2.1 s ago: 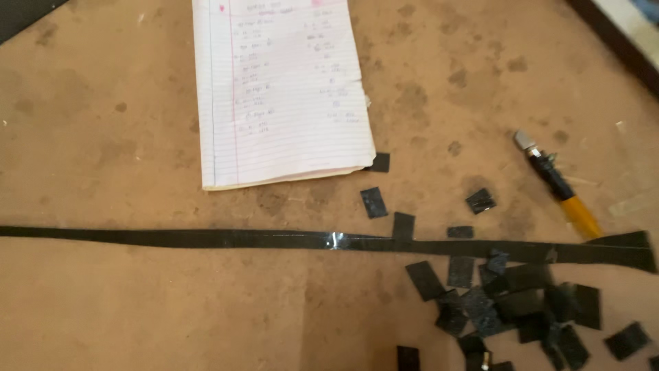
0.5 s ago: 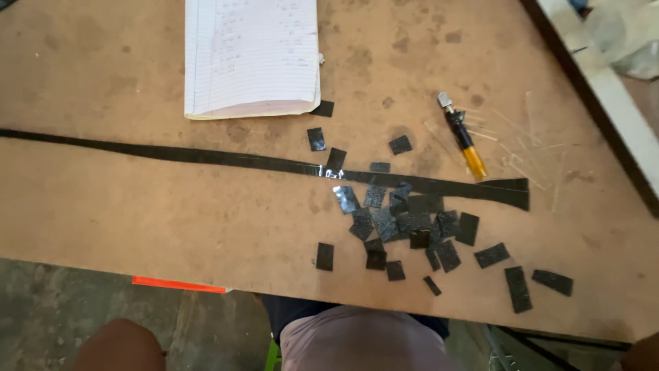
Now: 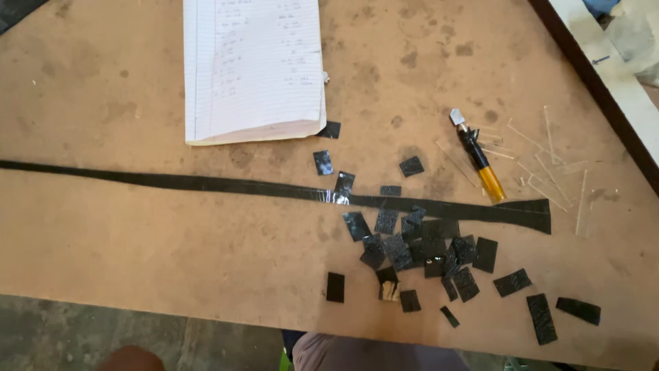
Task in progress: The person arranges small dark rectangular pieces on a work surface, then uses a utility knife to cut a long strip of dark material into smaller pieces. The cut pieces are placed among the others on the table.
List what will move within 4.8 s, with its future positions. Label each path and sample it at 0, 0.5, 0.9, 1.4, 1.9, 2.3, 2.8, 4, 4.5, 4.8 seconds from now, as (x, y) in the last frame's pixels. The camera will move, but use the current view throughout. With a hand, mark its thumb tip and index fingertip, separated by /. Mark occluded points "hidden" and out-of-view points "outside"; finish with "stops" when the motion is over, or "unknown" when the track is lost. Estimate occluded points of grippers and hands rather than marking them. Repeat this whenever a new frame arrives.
small dark rectangular piece: (336, 288) (336, 288) (336, 288) (336, 288) (336, 288) (336, 288) (336, 288) (342, 274) (331, 283) (331, 283)

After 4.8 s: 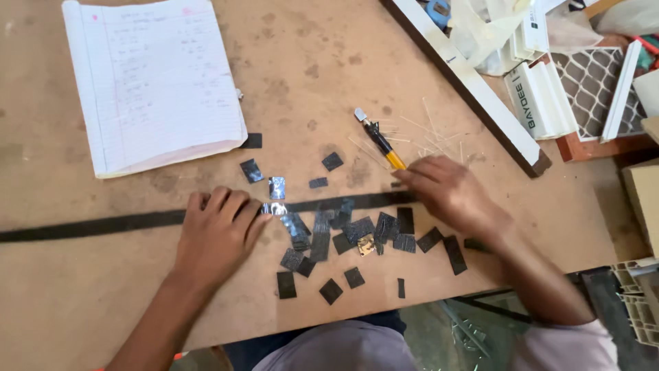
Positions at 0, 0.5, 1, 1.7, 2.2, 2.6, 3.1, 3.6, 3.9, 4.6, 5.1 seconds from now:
lined paper notebook: (157, 88) (157, 88) (138, 77) (134, 111) (139, 115) stops
left hand: (268, 217)/(256, 205) (247, 160)/(241, 147) (187, 150)/(182, 119) (192, 170)/(189, 159) (337, 249)/(340, 233) (340, 227)/(337, 217) (347, 231)/(343, 202) (340, 235)/(341, 218) (329, 197)/(327, 167) (241, 162)/(234, 153) (310, 261)/(311, 234)
right hand: (412, 193)/(399, 174) (390, 183)/(375, 170) (402, 163)/(393, 148) (397, 202)/(390, 187) (395, 255)/(368, 242) (384, 240)/(377, 229) (392, 257)/(377, 238) (392, 256)/(387, 245) (401, 251)/(391, 239) (406, 246)/(404, 229) (357, 294)/(341, 270)

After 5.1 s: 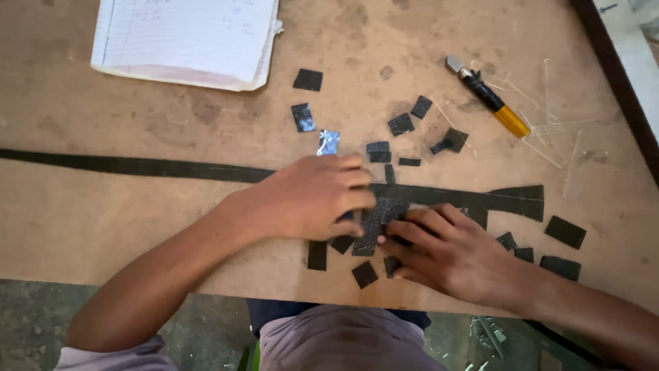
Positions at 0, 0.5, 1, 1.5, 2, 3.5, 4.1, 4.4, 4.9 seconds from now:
small dark square piece: (392, 266) (408, 276) (408, 264) stops
left hand: (356, 228)/(363, 200) (326, 229)/(321, 204) (322, 209)/(324, 194) (370, 181)/(384, 167) (360, 226)/(357, 210) (367, 240)/(353, 229) (380, 235)/(366, 228) (379, 221)/(356, 214) (404, 168)/(419, 133)
right hand: (400, 276)/(388, 246) (416, 277)/(416, 264) (359, 228)/(352, 196) (385, 203)/(384, 187) (439, 158)/(450, 138) (352, 290)/(352, 286) (355, 281)/(354, 274) (373, 342)/(363, 330) (457, 255)/(460, 243)

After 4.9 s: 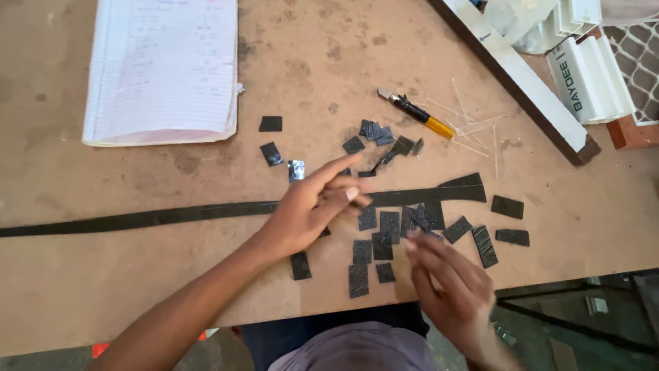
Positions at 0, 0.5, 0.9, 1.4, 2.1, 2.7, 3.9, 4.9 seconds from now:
small dark rectangular piece: (271, 124) (271, 124) (271, 124) (271, 124) (271, 124) (271, 124) (267, 116) (380, 218)
small dark rectangular piece: (272, 154) (272, 154) (272, 154) (272, 154) (272, 154) (260, 147) (268, 154) (287, 193)
small dark rectangular piece: (297, 170) (297, 170) (297, 170) (297, 170) (297, 170) (297, 170) (272, 242) (315, 226)
left hand: (351, 193)/(359, 162) (360, 239)/(356, 183) (382, 326)/(388, 253) (361, 328)/(344, 254) (342, 314)/(327, 250) (293, 179)/(276, 126) (269, 220)/(261, 218) (290, 207)/(270, 201)
right hand: (417, 259)/(414, 247) (507, 245)/(519, 230) (425, 281)/(444, 227) (396, 311)/(411, 250) (363, 294)/(365, 230) (363, 293)/(362, 225) (274, 125)/(262, 106) (381, 220)/(377, 208)

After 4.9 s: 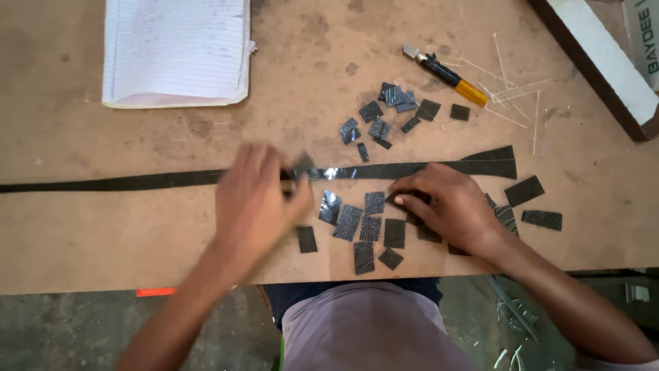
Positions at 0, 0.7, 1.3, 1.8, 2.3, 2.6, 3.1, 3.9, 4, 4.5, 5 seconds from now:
small dark rectangular piece: (300, 167) (282, 199) (303, 193) stops
small dark square piece: (371, 111) (371, 111) (371, 111) (371, 111) (371, 111) (384, 106) (370, 105) hidden hidden hidden hidden
left hand: (304, 182)/(283, 175) (332, 265)/(318, 217) (335, 264)/(317, 218) (332, 260)/(318, 221) (366, 217)/(337, 151) (403, 199)/(380, 120) (383, 205)/(365, 130) (359, 179)/(362, 114) (349, 159)/(351, 95) (294, 254)/(290, 201) (378, 273)/(329, 206)
right hand: (398, 201)/(394, 188) (406, 292)/(393, 272) (425, 193)/(430, 184) (430, 137)/(437, 97) (440, 167)/(465, 102) (416, 185)/(444, 113) (386, 199)/(401, 123) (352, 158)/(367, 86) (347, 140)/(360, 69) (504, 177)/(504, 134) (481, 252)/(509, 183)

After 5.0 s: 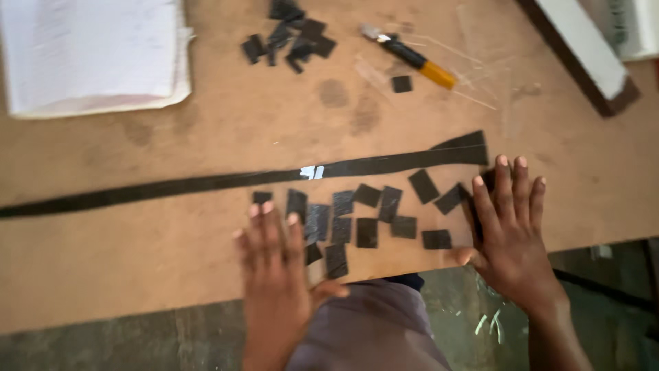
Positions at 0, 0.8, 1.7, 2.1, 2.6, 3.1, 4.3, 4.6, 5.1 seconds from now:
small dark rectangular piece: (263, 200) (263, 200) (263, 200) (263, 200) (263, 200) (263, 200) (263, 200) (263, 200) (275, 212)
small dark rectangular piece: (272, 248) (264, 247) (246, 252) (246, 252) (246, 252) (246, 252) (246, 252) (261, 252) hidden
left hand: (347, 287)/(290, 218) (295, 274)/(264, 229) (296, 281)/(271, 256) (297, 281)/(275, 268) (301, 280)/(276, 261) (293, 274)/(269, 259) (339, 308)/(314, 279) (344, 294)/(316, 265) (351, 269)/(315, 241)
right hand: (453, 255)/(481, 180) (403, 253)/(420, 211) (343, 230)/(325, 201) (340, 224)/(322, 198) (322, 222)/(300, 196) (319, 218)/(314, 206) (340, 260)/(338, 228) (330, 228)/(334, 208) (585, 198)/(594, 198)

